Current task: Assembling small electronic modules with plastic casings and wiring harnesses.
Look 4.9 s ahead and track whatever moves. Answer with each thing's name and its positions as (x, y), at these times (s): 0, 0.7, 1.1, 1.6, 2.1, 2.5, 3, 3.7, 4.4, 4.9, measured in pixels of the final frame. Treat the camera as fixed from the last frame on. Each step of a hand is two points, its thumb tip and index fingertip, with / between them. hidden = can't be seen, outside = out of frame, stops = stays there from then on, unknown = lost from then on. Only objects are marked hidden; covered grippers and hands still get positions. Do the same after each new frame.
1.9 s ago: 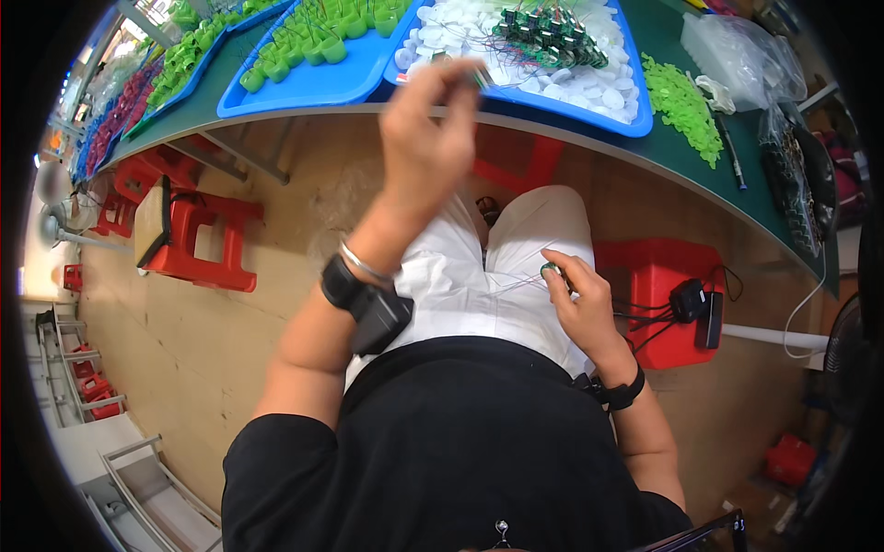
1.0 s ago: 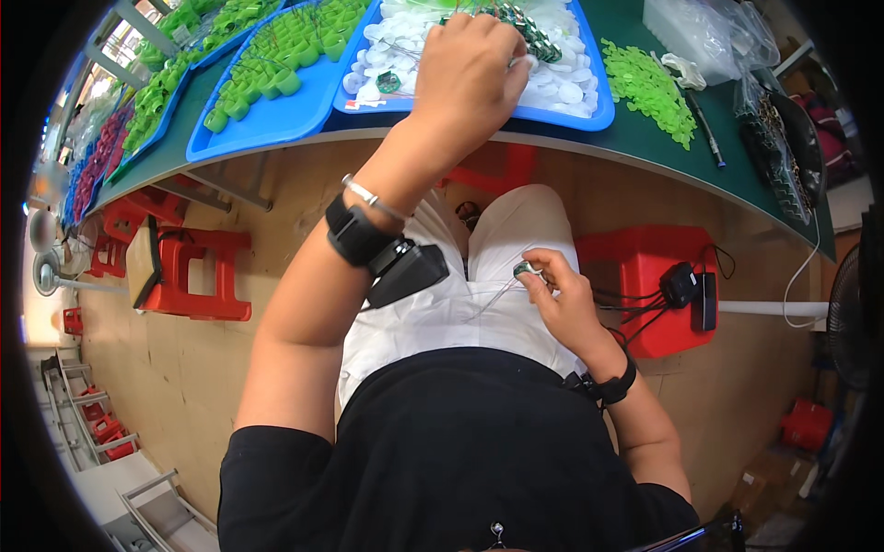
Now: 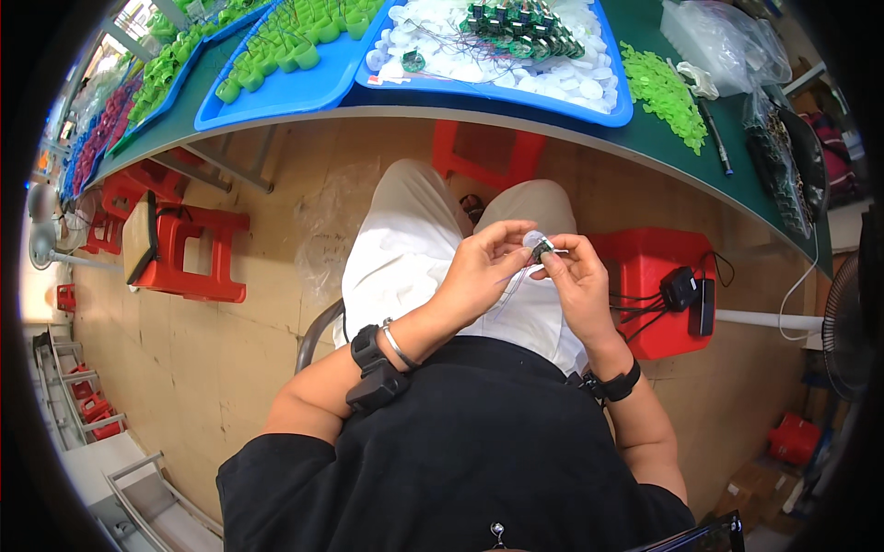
round green circuit board with wires: (541, 250) (541, 251) (539, 250) (533, 254) (541, 257) (536, 265) (556, 252) stops
round white plastic cap: (533, 241) (530, 241) (532, 244) (523, 249) (536, 253) (412, 20) (372, 6) stops
left hand: (529, 250)/(531, 227) (519, 238)/(532, 239) (524, 244)/(536, 240) (526, 256)/(526, 246) (525, 254)/(535, 240) (409, 31)/(411, 11) (528, 78)/(526, 73) (528, 68)/(532, 61) (534, 63)/(538, 56) (536, 75)/(538, 65)
right hand: (548, 255)/(544, 243) (548, 254)/(545, 244) (547, 253)/(541, 245) (532, 265)/(536, 245) (538, 263)/(534, 260) (535, 266)/(527, 257) (553, 257)/(545, 238) (565, 244)/(558, 234) stops

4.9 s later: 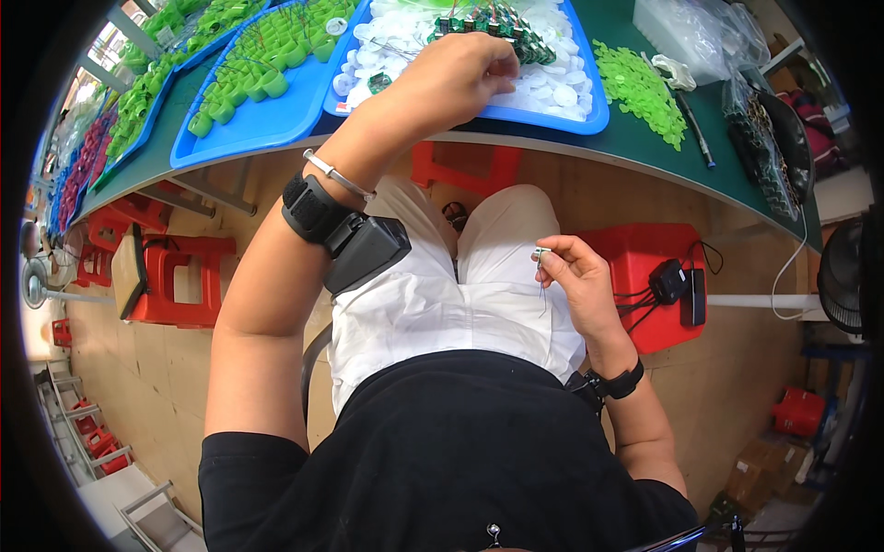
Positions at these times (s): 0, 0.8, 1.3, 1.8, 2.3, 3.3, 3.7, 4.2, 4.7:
round green circuit board with wires: (540, 255) (544, 260) (529, 262) (526, 267) (528, 262) (518, 268) (515, 265) (517, 269) (570, 174)
round white plastic cap: hidden (522, 247) (518, 256) (508, 261) (521, 257) (519, 262) (515, 263) (517, 267) (572, 173)
left hand: (508, 85)/(509, 74) (512, 239)/(513, 237) (508, 255)/(519, 249) (507, 266)/(506, 252) (513, 263)/(515, 258) (516, 274)/(521, 259) (511, 269)/(515, 249) (514, 272)/(515, 259) (543, 184)/(569, 158)
right hand: (546, 255)/(538, 246) (552, 259)/(547, 247) (537, 266)/(531, 255) (535, 266)/(529, 257) (537, 263)/(537, 256) (530, 271)/(529, 253) (522, 276)/(524, 254) (530, 273)/(528, 259) (574, 179)/(570, 155)

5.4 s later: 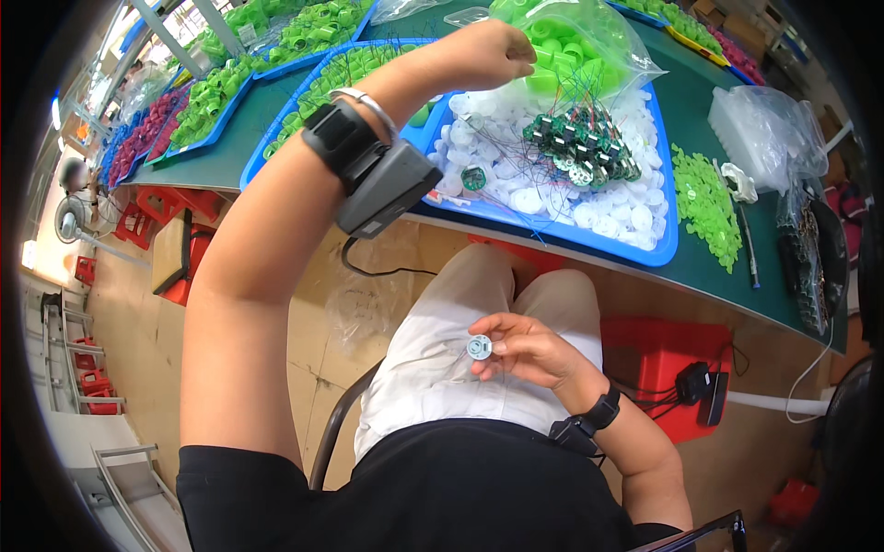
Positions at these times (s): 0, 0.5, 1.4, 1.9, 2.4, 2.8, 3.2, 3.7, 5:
round green circuit board with wires: (479, 348) (439, 313) hidden hidden (593, 395) (592, 371) (588, 359) (584, 366) hidden
round white plastic cap: (479, 348) (439, 313) hidden hidden (593, 395) (592, 371) (587, 357) (580, 366) hidden
green cylindrical plastic casing: hidden hidden hidden (545, 71) (517, 61) (525, 323) (554, 356) (562, 364) (560, 371)
left hand: (534, 70)/(533, 57) (544, 88)/(540, 73) (553, 95)/(541, 85) (553, 97)/(547, 77) (535, 78)/(534, 53) (533, 337)/(551, 309) (555, 352)/(570, 341) (563, 366)/(572, 346) (564, 394)/(570, 361)
right hand: (495, 337)/(469, 333) (436, 267)/(402, 297) (431, 231)/(418, 245) (627, 246)/(621, 235) (584, 361)/(578, 373) (604, 350)/(580, 354) (594, 363)/(590, 338) (592, 374)/(586, 353) (578, 372)/(574, 356)

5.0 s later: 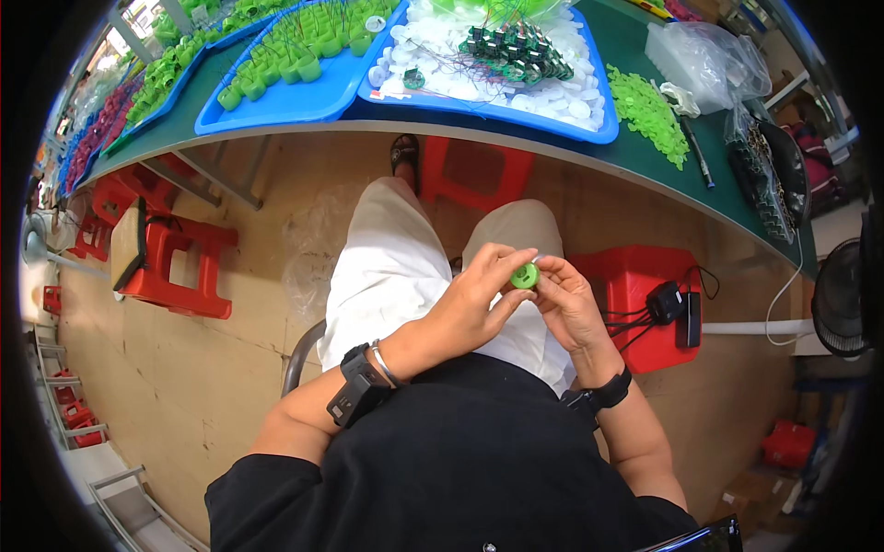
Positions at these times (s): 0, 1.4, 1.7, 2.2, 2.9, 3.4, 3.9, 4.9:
green cylindrical plastic casing: (524, 275) (516, 283) (518, 288) (510, 261) (518, 275) (521, 288) (519, 289) (513, 312)
left hand: (532, 296)/(532, 257) (521, 298)/(517, 273) (524, 303)/(524, 276) (515, 263)/(515, 250) (527, 293)/(527, 264) (530, 306)/(531, 276) (529, 305)/(529, 277) (519, 330)/(523, 306)
right hand: (542, 278)/(536, 262) (536, 277)/(521, 277) (538, 275)/(531, 288) (676, 183)/(675, 183) (686, 175)/(683, 170) (534, 283)/(533, 272) (530, 289)/(529, 278) (519, 313)/(521, 296)

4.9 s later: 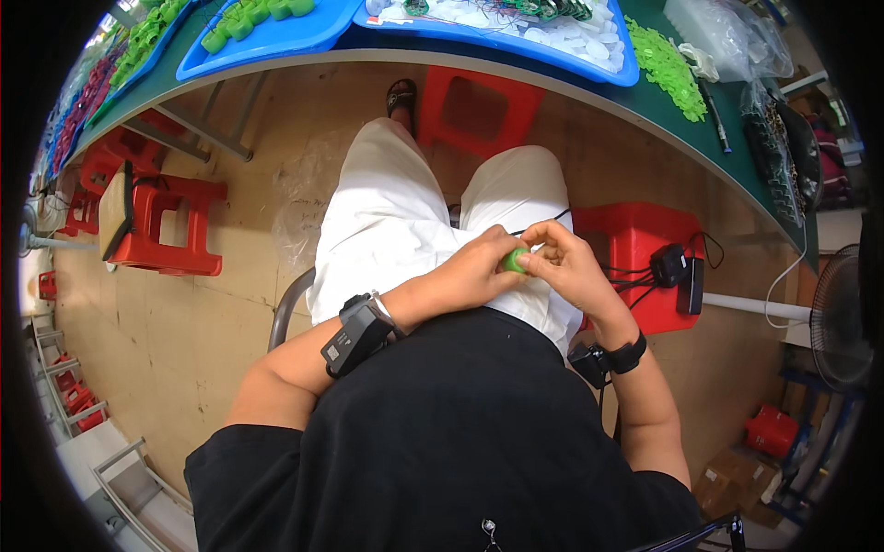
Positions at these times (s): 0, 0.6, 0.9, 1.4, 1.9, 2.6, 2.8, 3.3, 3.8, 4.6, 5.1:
left hand: (521, 280)/(526, 255) (530, 273)/(531, 252) (529, 277)/(529, 257) (528, 275)/(523, 259) (526, 279)/(528, 257) (523, 281)/(524, 261) (525, 275)/(525, 256) (525, 279)/(530, 257) (524, 280)/(529, 260) (519, 273)/(524, 254) (503, 262)/(506, 247)
right hand: (522, 263)/(524, 244) (530, 250)/(527, 238) (529, 255)/(526, 244) (532, 262)/(524, 246) (525, 254)/(522, 246) (522, 257)/(521, 251) (524, 252)/(525, 245) (530, 252)/(526, 248) (523, 249)/(522, 239) (527, 238)/(520, 236) (518, 257)/(520, 257)

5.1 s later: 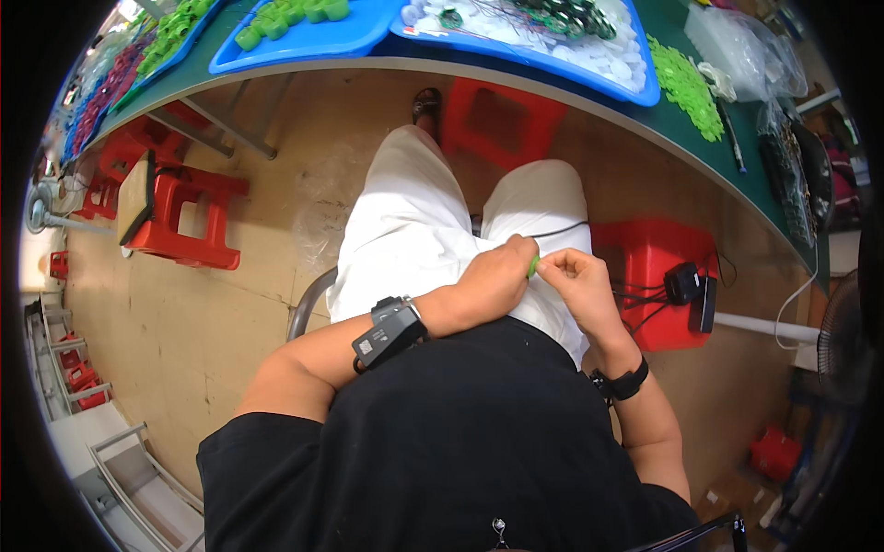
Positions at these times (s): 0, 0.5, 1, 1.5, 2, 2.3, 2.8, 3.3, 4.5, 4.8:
green cylindrical plastic casing: (532, 265) (538, 260) (525, 257) (539, 252) (537, 247) (521, 240) (523, 261) (522, 316) (522, 269) (524, 273)
black-handled screwdriver: (731, 137) (731, 137) (731, 137) (731, 137) (757, 153) (650, 220) (580, 262) (574, 305) (570, 284) (561, 293)
left hand: (523, 272)/(527, 257) (520, 272)/(524, 255) (520, 261)/(520, 248) (553, 276)/(559, 256) (549, 272)/(556, 255) (548, 257)/(531, 245) (546, 280)/(523, 270) (529, 351)/(518, 340) (544, 280)/(528, 264) (533, 279)/(518, 268)
right hand: (539, 267)/(540, 268) (540, 259)/(540, 263) (532, 254)/(532, 257) (744, 138)/(753, 134) (756, 162)/(759, 153) (650, 232)/(645, 212) (583, 275)/(578, 249) (576, 315)/(570, 294) (571, 285)/(570, 276) (561, 291)/(554, 301)

